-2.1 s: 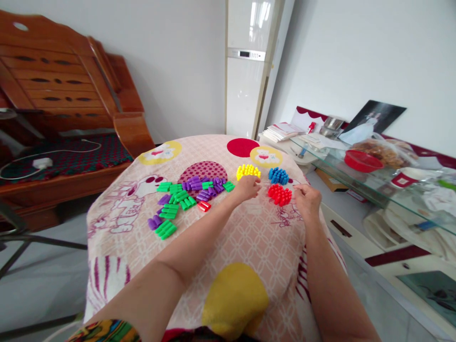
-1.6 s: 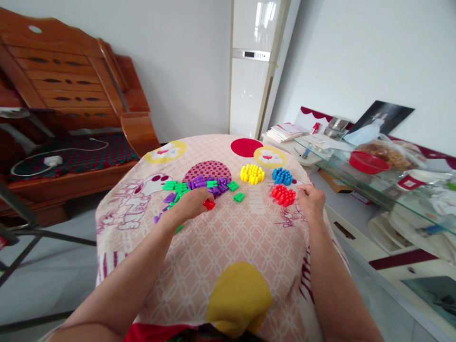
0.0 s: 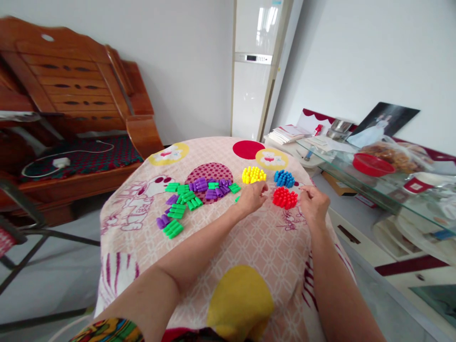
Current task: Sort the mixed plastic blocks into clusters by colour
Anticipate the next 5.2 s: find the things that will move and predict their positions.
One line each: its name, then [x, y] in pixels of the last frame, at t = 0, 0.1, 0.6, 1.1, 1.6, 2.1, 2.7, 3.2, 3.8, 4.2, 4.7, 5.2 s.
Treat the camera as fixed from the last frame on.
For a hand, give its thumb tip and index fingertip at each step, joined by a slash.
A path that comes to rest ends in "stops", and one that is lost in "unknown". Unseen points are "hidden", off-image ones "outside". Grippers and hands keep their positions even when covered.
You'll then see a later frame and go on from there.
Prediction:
green plastic block: [237, 200] [237, 200] [237, 200] [241, 200] [237, 211] stops
green plastic block: [234, 188] [235, 189] [236, 194] [235, 195] [227, 211] [228, 211] [228, 211] [230, 210] [244, 193] [243, 196] [248, 194] [249, 194]
green plastic block: [172, 187] [172, 187] [172, 187] [181, 183] [190, 178] [239, 193] [252, 189] [255, 193] stops
left hand: [264, 197]/[267, 192] [251, 190]/[253, 185] [228, 196]/[232, 196] [181, 176]/[183, 173] [189, 181]/[191, 177] [238, 198]/[239, 193] [209, 183]/[212, 180] [227, 214]/[233, 210] [240, 199]/[249, 189] [245, 203]/[248, 197] [249, 202]/[253, 189] [251, 203]/[253, 188]
right hand: [303, 192]/[298, 188] [293, 192]/[288, 189] [248, 211]/[242, 197] [242, 202]/[236, 193] [230, 215]/[223, 205] [244, 198]/[243, 190] [254, 194]/[256, 192] [255, 199]/[257, 202] [255, 198]/[256, 199] [255, 199]/[255, 199] [256, 200]/[255, 201] [259, 202]/[255, 200]

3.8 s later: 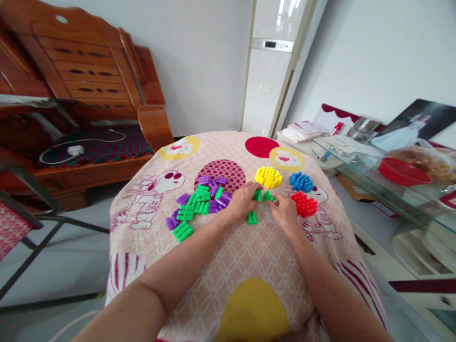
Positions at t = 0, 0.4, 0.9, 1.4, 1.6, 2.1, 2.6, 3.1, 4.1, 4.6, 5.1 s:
green plastic block: [185, 214] [185, 214] [185, 214] [185, 214] [185, 214] [185, 214] [185, 214] [187, 212] [261, 199] hidden hidden
left hand: [253, 202]/[262, 191] [258, 206]/[261, 201] [262, 205]/[267, 191] [264, 206]/[267, 191] [264, 207]/[267, 191] [222, 189]/[236, 186] [202, 183]/[207, 180] [187, 208]/[188, 205] [255, 193]/[259, 194] [206, 180]/[208, 178] [200, 193]/[203, 189]

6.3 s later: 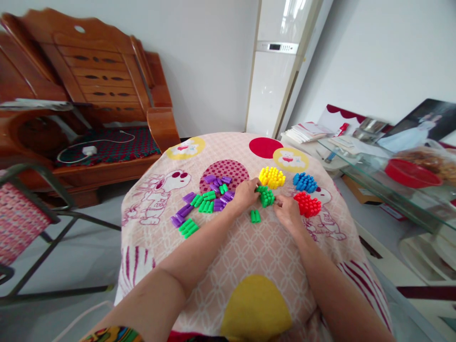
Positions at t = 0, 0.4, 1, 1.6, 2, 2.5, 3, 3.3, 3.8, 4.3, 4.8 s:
green plastic block: [207, 206] [207, 206] [207, 208] [208, 202] [255, 198] [259, 198] hidden hidden hidden hidden hidden
green plastic block: [188, 228] [188, 228] [188, 228] [188, 228] [188, 228] [188, 228] [188, 228] [188, 228] [222, 214] [270, 200] [263, 203]
left hand: [255, 193]/[259, 186] [256, 198]/[265, 191] [207, 200]/[210, 199] [207, 201]/[209, 197] [254, 195]/[256, 193] [259, 209]/[258, 186] [258, 207]/[258, 186] [209, 212]/[213, 206] [221, 209]/[224, 206] [266, 195]/[264, 196] [260, 212]/[272, 193]
right hand: [276, 205]/[272, 204] [276, 205]/[272, 204] [277, 205]/[272, 204] [276, 205]/[271, 203] [276, 205]/[270, 201] [276, 205]/[270, 200] [276, 204]/[272, 201] [276, 205]/[272, 201] [276, 203]/[272, 199] [264, 207]/[264, 193] [261, 211]/[262, 197]

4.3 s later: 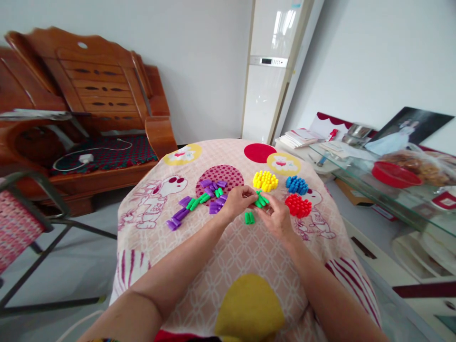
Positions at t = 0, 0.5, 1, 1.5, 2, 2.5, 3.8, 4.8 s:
green plastic block: [249, 218] [249, 218] [249, 218] [249, 218] [249, 218] [249, 218] [250, 218] [258, 221]
green plastic block: [261, 200] [255, 204] [244, 194] [250, 198] hidden hidden hidden hidden
green plastic block: [204, 199] [204, 199] [204, 199] [204, 199] [206, 197] [250, 198] hidden hidden
left hand: [259, 197]/[257, 198] [253, 214]/[265, 195] [247, 203]/[247, 193] [248, 207]/[252, 192] [205, 201]/[203, 198] [253, 200]/[248, 196] [248, 225]/[250, 215] [255, 218]/[257, 216]
right hand: [257, 208]/[257, 196] [255, 212]/[255, 200] [271, 198]/[270, 191] [269, 201]/[268, 193] [272, 200]/[270, 192] [255, 210]/[255, 201] [273, 195]/[269, 192] [258, 221]/[261, 221]

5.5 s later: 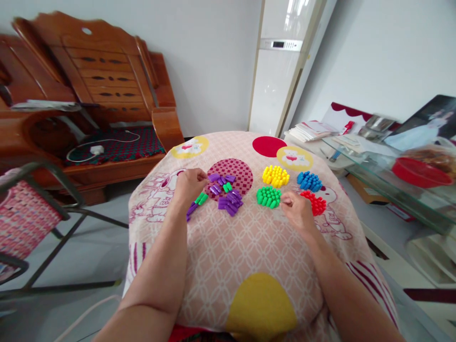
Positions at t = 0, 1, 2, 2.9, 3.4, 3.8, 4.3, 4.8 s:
green plastic block: [227, 187] [227, 187] [227, 187] [232, 182] [269, 203] [292, 193] [282, 202] hidden
green plastic block: [202, 199] [265, 215] [266, 205] hidden hidden hidden hidden hidden
left hand: [207, 181]/[207, 180] [267, 209]/[266, 211] [264, 204]/[264, 207] [229, 182]/[233, 180] [269, 205]/[269, 201] [259, 193]/[260, 190] [239, 183]/[242, 181] [236, 194]/[239, 192]
right hand: [282, 203]/[279, 199] [285, 200]/[281, 197] [285, 199]/[281, 198] [287, 197]/[283, 196] [265, 208]/[265, 202] [288, 199]/[287, 194] [282, 207]/[278, 205] [286, 198]/[283, 196]

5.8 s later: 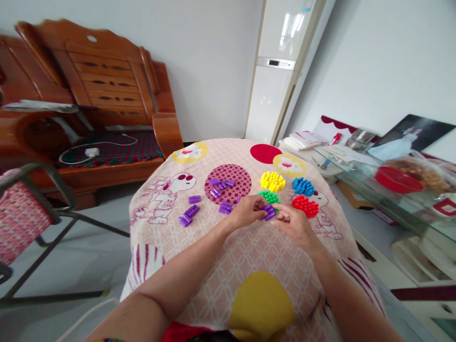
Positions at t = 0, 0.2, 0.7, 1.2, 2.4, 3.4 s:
purple plastic block: [269, 213] [273, 215] [277, 223] [278, 223] [282, 225] [278, 225]
purple plastic block: [226, 207] [226, 207] [226, 207] [226, 206] [277, 230] [276, 233]
left hand: [267, 216]/[267, 211] [273, 219]/[272, 215] [218, 184]/[220, 184] [222, 207]/[222, 205] [277, 240]/[270, 233] [212, 185]/[212, 175]
right hand: [272, 222]/[269, 209] [273, 222]/[272, 213] [279, 231]/[277, 226] [278, 231]/[277, 227] [280, 234]/[279, 230] [281, 233]/[278, 231]

